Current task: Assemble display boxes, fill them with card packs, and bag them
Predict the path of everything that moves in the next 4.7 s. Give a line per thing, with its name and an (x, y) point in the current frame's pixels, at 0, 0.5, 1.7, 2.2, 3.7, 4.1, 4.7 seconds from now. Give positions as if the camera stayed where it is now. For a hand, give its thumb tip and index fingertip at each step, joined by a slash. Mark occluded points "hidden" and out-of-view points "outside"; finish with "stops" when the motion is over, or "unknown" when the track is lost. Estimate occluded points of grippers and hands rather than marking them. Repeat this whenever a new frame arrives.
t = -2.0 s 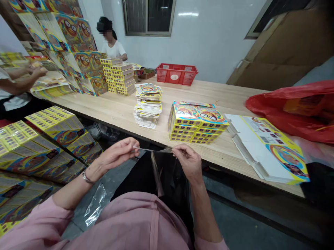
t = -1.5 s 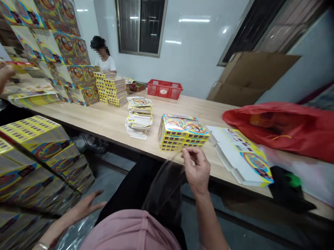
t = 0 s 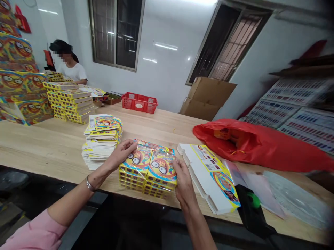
clear plastic bag: (148, 179) (149, 173) (148, 168) (149, 167) (148, 171) (147, 176) (146, 182)
left hand: (140, 143)/(134, 149) (142, 134)/(138, 141) (141, 137)/(135, 142) (141, 137)/(135, 142) (132, 145)/(134, 138) (128, 159)/(134, 161) (117, 147)/(128, 152)
right hand: (174, 158)/(173, 160) (176, 148)/(175, 153) (171, 146)/(175, 156) (171, 147)/(176, 156) (186, 161)/(183, 153) (170, 161)/(162, 160) (191, 172)/(177, 173)

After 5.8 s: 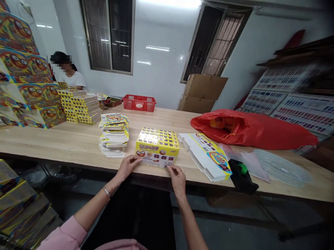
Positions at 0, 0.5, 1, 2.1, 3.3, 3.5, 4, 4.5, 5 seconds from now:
clear plastic bag: (155, 158) (156, 151) (154, 145) (160, 142) (160, 142) (161, 142) (160, 143) (160, 146) (159, 149)
thin adhesive backing strip: hidden hidden hidden hidden hidden hidden (170, 155) (154, 164) (137, 172)
left hand: (143, 159)/(142, 161) (143, 151)/(139, 157) unknown
right hand: (168, 166)/(168, 168) (170, 160)/(170, 164) (173, 145)/(174, 150) (176, 145)/(172, 145) (170, 148)/(168, 150) (170, 148)/(169, 151) (170, 158)/(169, 160) (171, 186)/(176, 178) (130, 207)/(128, 205)

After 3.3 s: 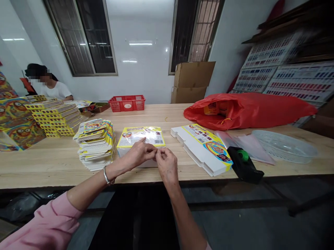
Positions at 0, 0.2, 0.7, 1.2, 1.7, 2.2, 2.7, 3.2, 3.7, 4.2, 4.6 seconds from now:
clear plastic bag: (142, 146) (142, 146) (142, 147) (141, 152) (141, 154) (140, 153) (137, 149) (141, 156) (137, 155) stops
thin adhesive backing strip: hidden hidden (159, 159) (141, 171) (124, 185) (109, 213) hidden hidden hidden hidden hidden
left hand: (156, 153)/(158, 155) (156, 151)/(156, 157) (156, 149)/(156, 153) (156, 142)/(156, 148) (158, 141)/(157, 144) (158, 143)/(157, 148) (156, 157)/(156, 163) (136, 153)/(133, 148) (110, 138)/(121, 153) (120, 132)/(123, 152) (120, 151)/(122, 158)
right hand: (157, 150)/(155, 153) (157, 151)/(156, 154) (159, 161)/(158, 164) (163, 195)/(169, 183) (117, 232)/(115, 229) (111, 244)/(105, 249) (182, 210)/(188, 227) (155, 152)/(158, 159) (155, 156)/(158, 160) (153, 159)/(158, 160) (156, 159)/(158, 159)

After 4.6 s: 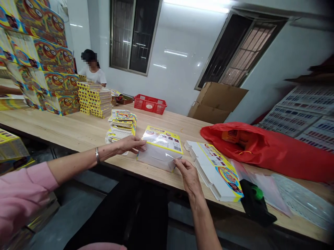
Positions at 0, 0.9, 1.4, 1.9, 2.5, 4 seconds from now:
clear plastic bag: (160, 151) (161, 149) (160, 150) (161, 150) (161, 149) (125, 194)
yellow display box filled with card packs: (161, 147) (161, 147) (161, 147) (161, 147) (162, 145) (124, 195)
left hand: (149, 142)/(146, 148) (147, 148)/(142, 153) (146, 149)/(144, 152) (145, 149)/(143, 153) (145, 148)/(142, 146) (83, 196)/(92, 179)
right hand: (176, 160)/(175, 161) (175, 162)/(175, 166) (175, 159)/(176, 166) (174, 161)/(175, 166) (174, 159)/(177, 167) (145, 233)/(154, 190)

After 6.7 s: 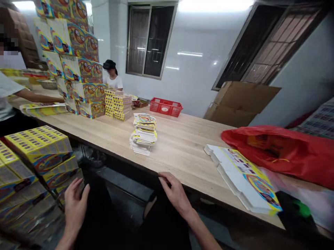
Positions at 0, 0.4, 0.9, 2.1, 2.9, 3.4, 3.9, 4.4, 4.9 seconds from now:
white and yellow foldable display box: (243, 177) (243, 177) (238, 169) (230, 139) (165, 235) (161, 230) (162, 235) outside (165, 240)
left hand: (94, 182)/(89, 176) (128, 144)/(125, 143) (157, 171)/(155, 173) (181, 172)/(175, 157) (171, 211)/(145, 166) (134, 203)/(139, 178) (119, 237)/(129, 201) (120, 185)/(138, 184) (148, 214)/(154, 189)
right hand: (160, 178)/(155, 175) (204, 182)/(199, 176) (231, 175)/(231, 174) (235, 151)/(232, 154) (177, 221)/(176, 229) (165, 201)/(169, 194) unknown

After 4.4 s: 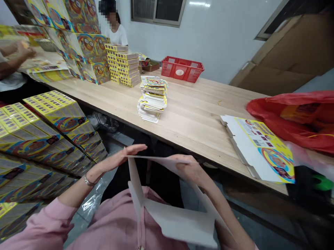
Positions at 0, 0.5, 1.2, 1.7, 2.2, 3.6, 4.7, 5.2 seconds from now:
white and yellow foldable display box: (170, 198) (166, 185) (164, 195) (168, 183) (167, 184) (150, 176) (147, 161) (139, 166)
left hand: (125, 146)/(143, 146) (151, 169)/(159, 151) (144, 178)/(160, 156) (149, 170)/(159, 149) (159, 163)/(162, 150) (141, 165)/(126, 148) (133, 168)/(125, 159) (132, 167)/(121, 160)
right hand: (174, 163)/(168, 162) (178, 143)/(180, 141) (192, 180)/(185, 164) (220, 174)/(197, 161) (182, 172)/(182, 159) (165, 175)/(170, 167) (156, 177)/(175, 165) (154, 161)/(156, 154)

